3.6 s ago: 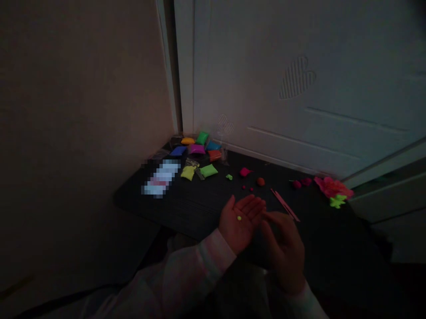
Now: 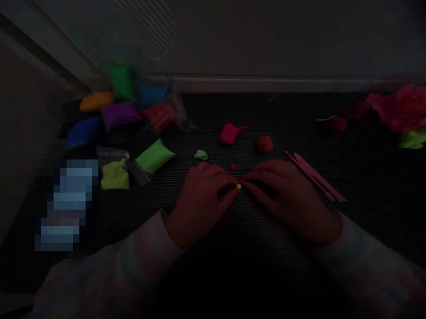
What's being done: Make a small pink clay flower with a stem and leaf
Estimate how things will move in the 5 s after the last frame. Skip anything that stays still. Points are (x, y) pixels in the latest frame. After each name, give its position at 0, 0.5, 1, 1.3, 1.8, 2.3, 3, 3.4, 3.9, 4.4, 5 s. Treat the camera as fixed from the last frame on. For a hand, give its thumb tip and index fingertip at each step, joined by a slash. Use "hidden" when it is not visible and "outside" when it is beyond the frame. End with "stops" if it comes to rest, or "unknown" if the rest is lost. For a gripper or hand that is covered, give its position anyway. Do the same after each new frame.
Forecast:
tiny pink clay ball: (233, 167) (233, 167) (235, 167) (233, 174) (236, 177) (237, 178) (237, 178) (237, 178) (238, 179) (235, 177) (235, 177)
left hand: (238, 190)/(237, 185) (237, 194)/(236, 179) (234, 172)/(235, 165) (233, 178)/(235, 172) (234, 181)/(236, 175) (232, 182)/(238, 173) (237, 187)/(235, 173) (238, 189)/(235, 174) (238, 187)/(236, 178) (233, 186)/(235, 169) (205, 163)/(210, 149)

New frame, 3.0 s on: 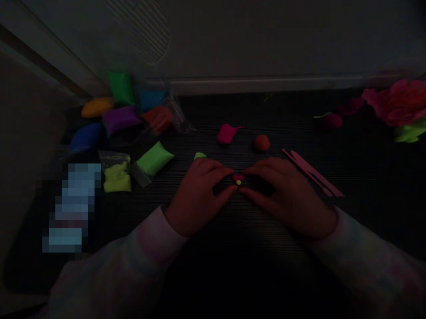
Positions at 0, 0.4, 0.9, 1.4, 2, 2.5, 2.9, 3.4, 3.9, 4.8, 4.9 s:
bright pink clay lump: (226, 134) (226, 134) (226, 134) (226, 134) (226, 134) (226, 134) (224, 134) (229, 144) (235, 149) (223, 144) (226, 144)
left hand: (235, 186)/(234, 172) (237, 187)/(234, 173) (237, 186)/(235, 177) (232, 185)/(233, 168) (204, 163)/(209, 150) (190, 162)/(189, 137) (219, 150)/(222, 121) (223, 154)/(234, 135) (228, 160)/(241, 144) (225, 152)/(231, 131) (227, 153)/(233, 132)
right hand: (245, 189)/(243, 175) (247, 185)/(243, 177) (245, 186)/(242, 177) (247, 186)/(242, 175) (244, 181)/(238, 176) (257, 170)/(247, 164) (279, 156)/(265, 149) (245, 154)/(240, 136) (236, 161)/(233, 152) (276, 141)/(266, 132) (263, 147)/(253, 137)

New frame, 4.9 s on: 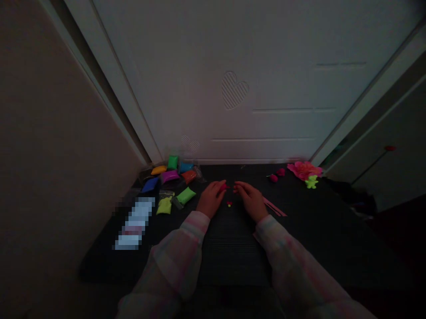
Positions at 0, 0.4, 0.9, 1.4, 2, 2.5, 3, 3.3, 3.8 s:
small pinch of pink clay: (235, 184) (237, 184) (239, 183) (239, 184) (240, 185) (240, 184) (239, 184) (240, 183) (243, 180)
left hand: (224, 191)/(226, 181) (228, 193)/(231, 186) (224, 191)/(224, 181) (226, 191)/(223, 181) (225, 190)/(222, 180) (225, 189)/(222, 180) (224, 187)/(221, 179) stops
right hand: (237, 186)/(234, 183) (233, 191)/(231, 190) (240, 184)/(238, 182) (239, 185)/(241, 189) (241, 185)/(240, 179) (238, 187)/(243, 189) (241, 185)/(239, 180) (247, 181)/(244, 183) (244, 183)/(242, 179)

